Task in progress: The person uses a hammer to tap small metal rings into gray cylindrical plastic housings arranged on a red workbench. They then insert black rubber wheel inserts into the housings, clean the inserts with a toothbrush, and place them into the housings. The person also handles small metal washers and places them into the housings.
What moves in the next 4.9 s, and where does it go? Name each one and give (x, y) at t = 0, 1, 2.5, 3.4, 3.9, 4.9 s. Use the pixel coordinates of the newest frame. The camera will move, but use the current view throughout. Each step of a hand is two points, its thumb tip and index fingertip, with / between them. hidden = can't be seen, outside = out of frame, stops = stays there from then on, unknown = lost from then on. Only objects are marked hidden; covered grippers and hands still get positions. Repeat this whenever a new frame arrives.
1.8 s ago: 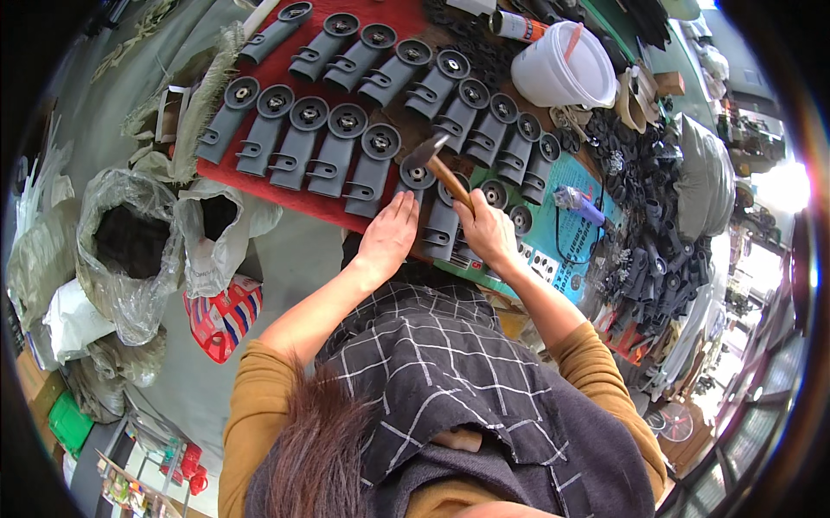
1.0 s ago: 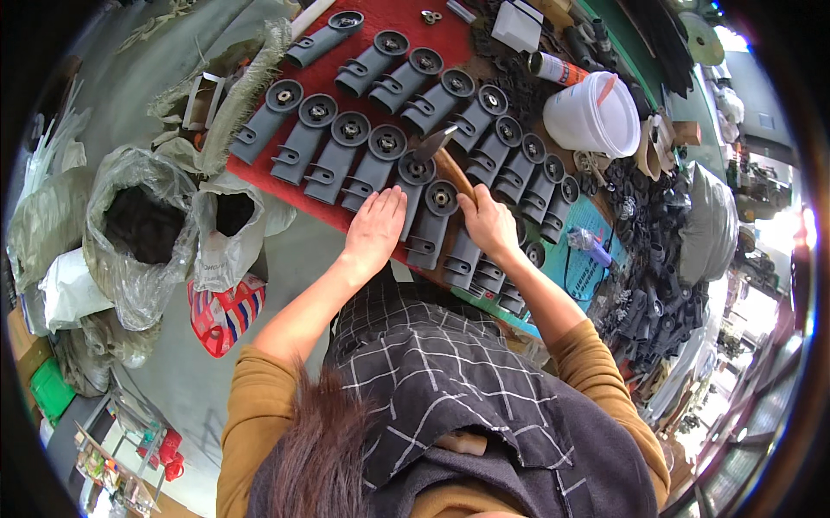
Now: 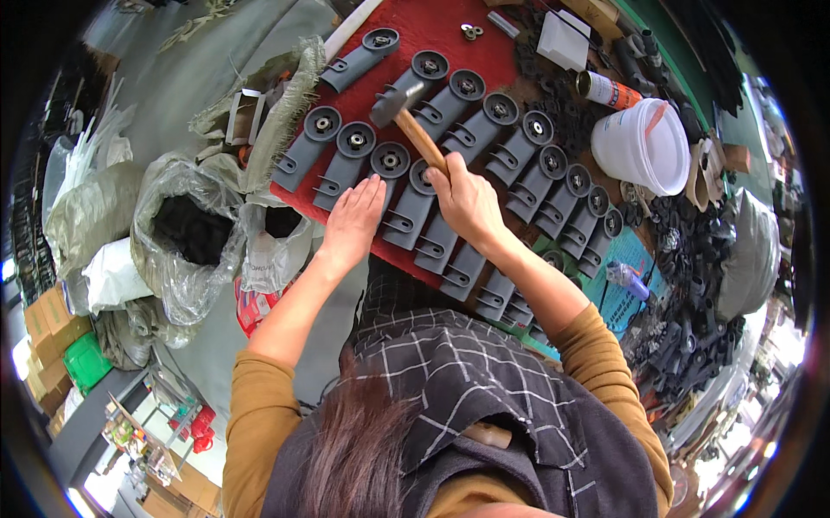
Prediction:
wooden-handled hammer: (419, 136) (364, 127) (398, 44) (457, 81) (497, 93) (494, 105)
left hand: (364, 227)/(382, 183) (305, 197)/(321, 153) (349, 88)/(366, 67) (393, 113)/(419, 94) (427, 142)/(459, 111) (425, 132)/(453, 108)
right hand: (432, 173)/(449, 177) (368, 155)/(389, 159) (401, 63)/(421, 70) (458, 103)/(473, 115) (489, 114)/(501, 129) (489, 127)/(501, 141)

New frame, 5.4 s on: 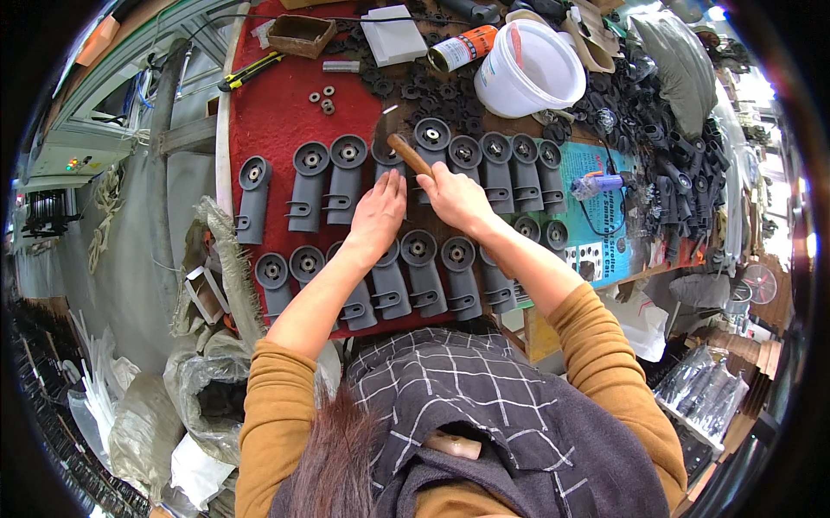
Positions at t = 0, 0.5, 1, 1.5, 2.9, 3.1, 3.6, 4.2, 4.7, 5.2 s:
wooden-handled hammer: (410, 155) (464, 152) (452, 161) (494, 161) (526, 170) (543, 169) (568, 162) (584, 179) (577, 183) (622, 147)
left hand: (390, 205)/(400, 177) (421, 223)/(430, 167) (420, 207)/(433, 178) (465, 230)/(473, 179) (489, 208)/(501, 188) (499, 227)/(515, 184) (516, 213)/(529, 179) (538, 223)/(552, 191) (538, 224)/(552, 189) (515, 218)/(529, 178)
right hand: (422, 180)/(439, 180) (466, 180)/(481, 189) (458, 185)/(474, 189) (495, 188)/(507, 196) (521, 194)/(531, 201) (538, 191)/(545, 199) (562, 183)/(567, 193) (578, 197)/(583, 206) (573, 198)/(577, 206) (600, 155)/(607, 152)

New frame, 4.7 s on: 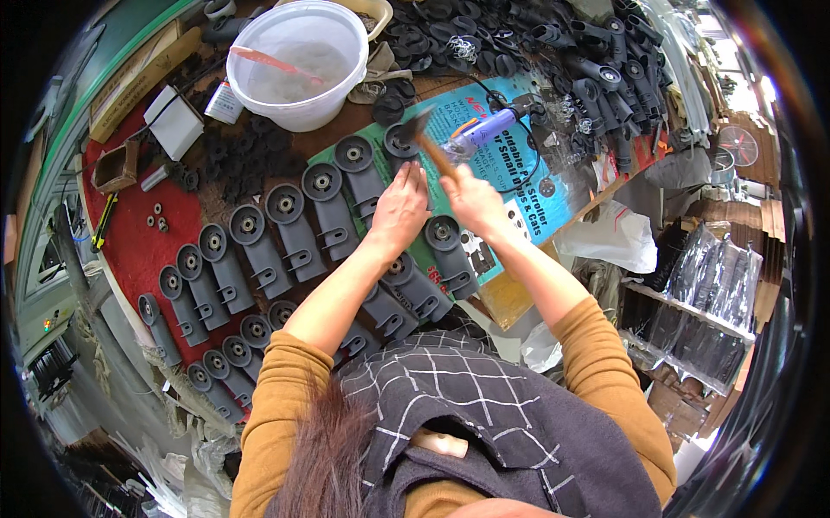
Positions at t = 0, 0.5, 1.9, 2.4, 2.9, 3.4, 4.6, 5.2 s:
wooden-handled hammer: (438, 155) (486, 77) (488, 113) stops
gray plastic housing: (226, 268) (226, 268) (221, 260) (248, 262) stops
gray plastic housing: (362, 176) (357, 169) (385, 192) stops
gray plastic housing: (214, 392) (214, 392) (214, 392) (214, 392) (214, 392) (214, 392) (212, 375) (219, 380)
left hand: (424, 213)/(421, 168) (389, 223)/(382, 175) (261, 287)/(236, 264) (245, 267)/(231, 255) (240, 273)/(217, 256) (213, 297)/(188, 286) (227, 396)/(211, 384) (244, 402)/(215, 391)
right hand: (444, 173)/(459, 175) (466, 99)/(476, 90) (296, 278)/(271, 251) (301, 266)/(292, 234) (299, 272)/(289, 246) (286, 272)/(281, 241) (262, 407)/(243, 388) (287, 387)/(269, 378)

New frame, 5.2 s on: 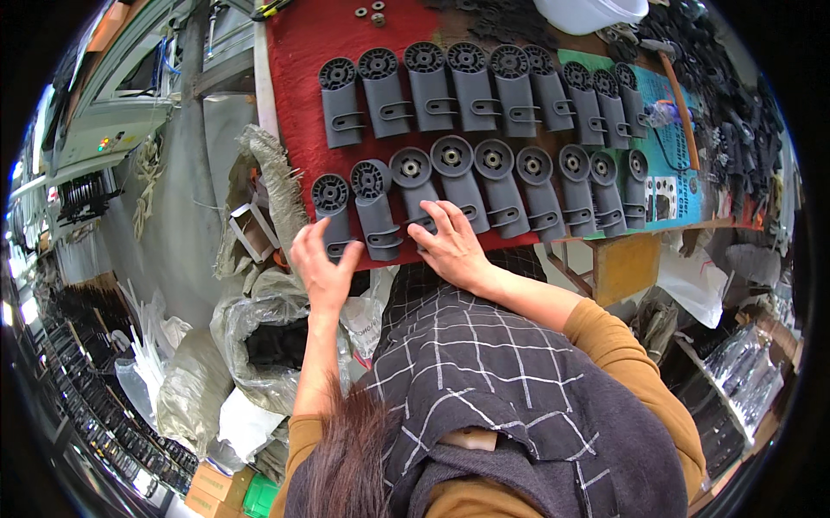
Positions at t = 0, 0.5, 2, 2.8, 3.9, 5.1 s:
gray plastic housing: (418, 189) (419, 204) (447, 186) stops
gray plastic housing: (460, 181) (465, 174) (491, 173) stops
gray plastic housing: (577, 189) (577, 189) (597, 186) (600, 143) stops
gray plastic housing: (607, 193) (607, 193) (607, 193) (594, 186) (626, 168) (626, 168)
left hand: (356, 248)/(324, 222) (422, 261)/(420, 188) (557, 245)/(582, 185) (576, 244)/(608, 194) (461, 20)/(444, 7) (472, 46)/(457, 25)
right hand: (423, 250)/(417, 225) (457, 234)/(460, 198) (572, 230)/(583, 199) (620, 216)/(628, 196) (504, 20)/(503, 8) (497, 29)/(499, 17)

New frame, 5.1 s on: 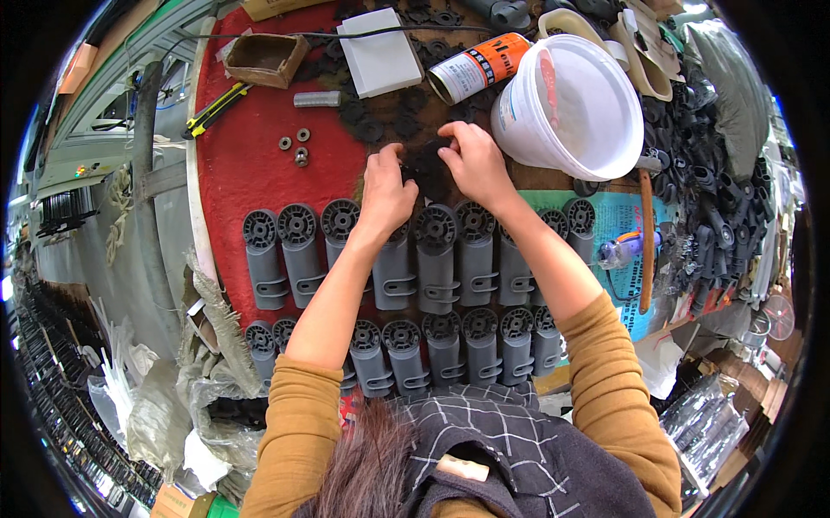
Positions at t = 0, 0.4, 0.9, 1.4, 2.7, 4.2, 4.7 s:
bunch of black rubber inserts: (425, 161) (426, 160) (399, 142) (422, 205) (443, 394) (434, 414) (435, 394)
left hand: (409, 178)/(397, 147) (423, 180)/(408, 143) (397, 158)/(390, 127) (377, 183)/(420, 187) (421, 340)/(482, 336) (409, 376)/(465, 363) (409, 354)/(458, 353)
right hand: (441, 157)/(446, 139) (441, 158)/(440, 141) (426, 153)/(422, 143) (420, 248)/(439, 212) (429, 408)/(455, 398) (437, 421)/(450, 409) (442, 405)/(450, 382)

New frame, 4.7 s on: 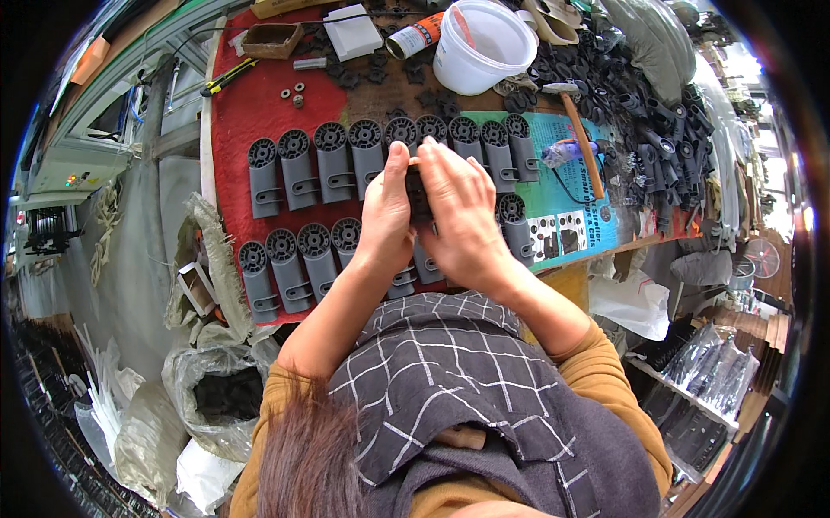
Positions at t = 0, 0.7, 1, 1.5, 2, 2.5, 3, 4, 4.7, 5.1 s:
pink toothbrush: (463, 28) (463, 28) (463, 28) (461, 38) (481, 72) (519, 72) (473, 123) (453, 112) (417, 90) (420, 116)
bunch of black rubber inserts: (416, 194) (430, 182) (443, 166) (420, 169) (397, 158) (428, 100) (427, 101) (402, 100) (404, 123) (365, 111)
left hand: (390, 144)/(428, 160) (397, 134)/(440, 153) (438, 182)/(425, 146) (421, 187)/(406, 159) (406, 173)/(388, 146) (433, 117)/(411, 84) (435, 118)/(415, 83) (371, 95)/(396, 94) (391, 135)/(393, 114) (337, 110)/(371, 112)
right hand: (426, 220)/(423, 153) (440, 206)/(433, 142) (450, 188)/(439, 135) (455, 24)/(455, 41) (473, 63)/(471, 64) (550, 95)/(530, 78) (515, 156)/(498, 122) (480, 164)/(476, 124) (427, 143)/(429, 109) (445, 149)/(443, 117)

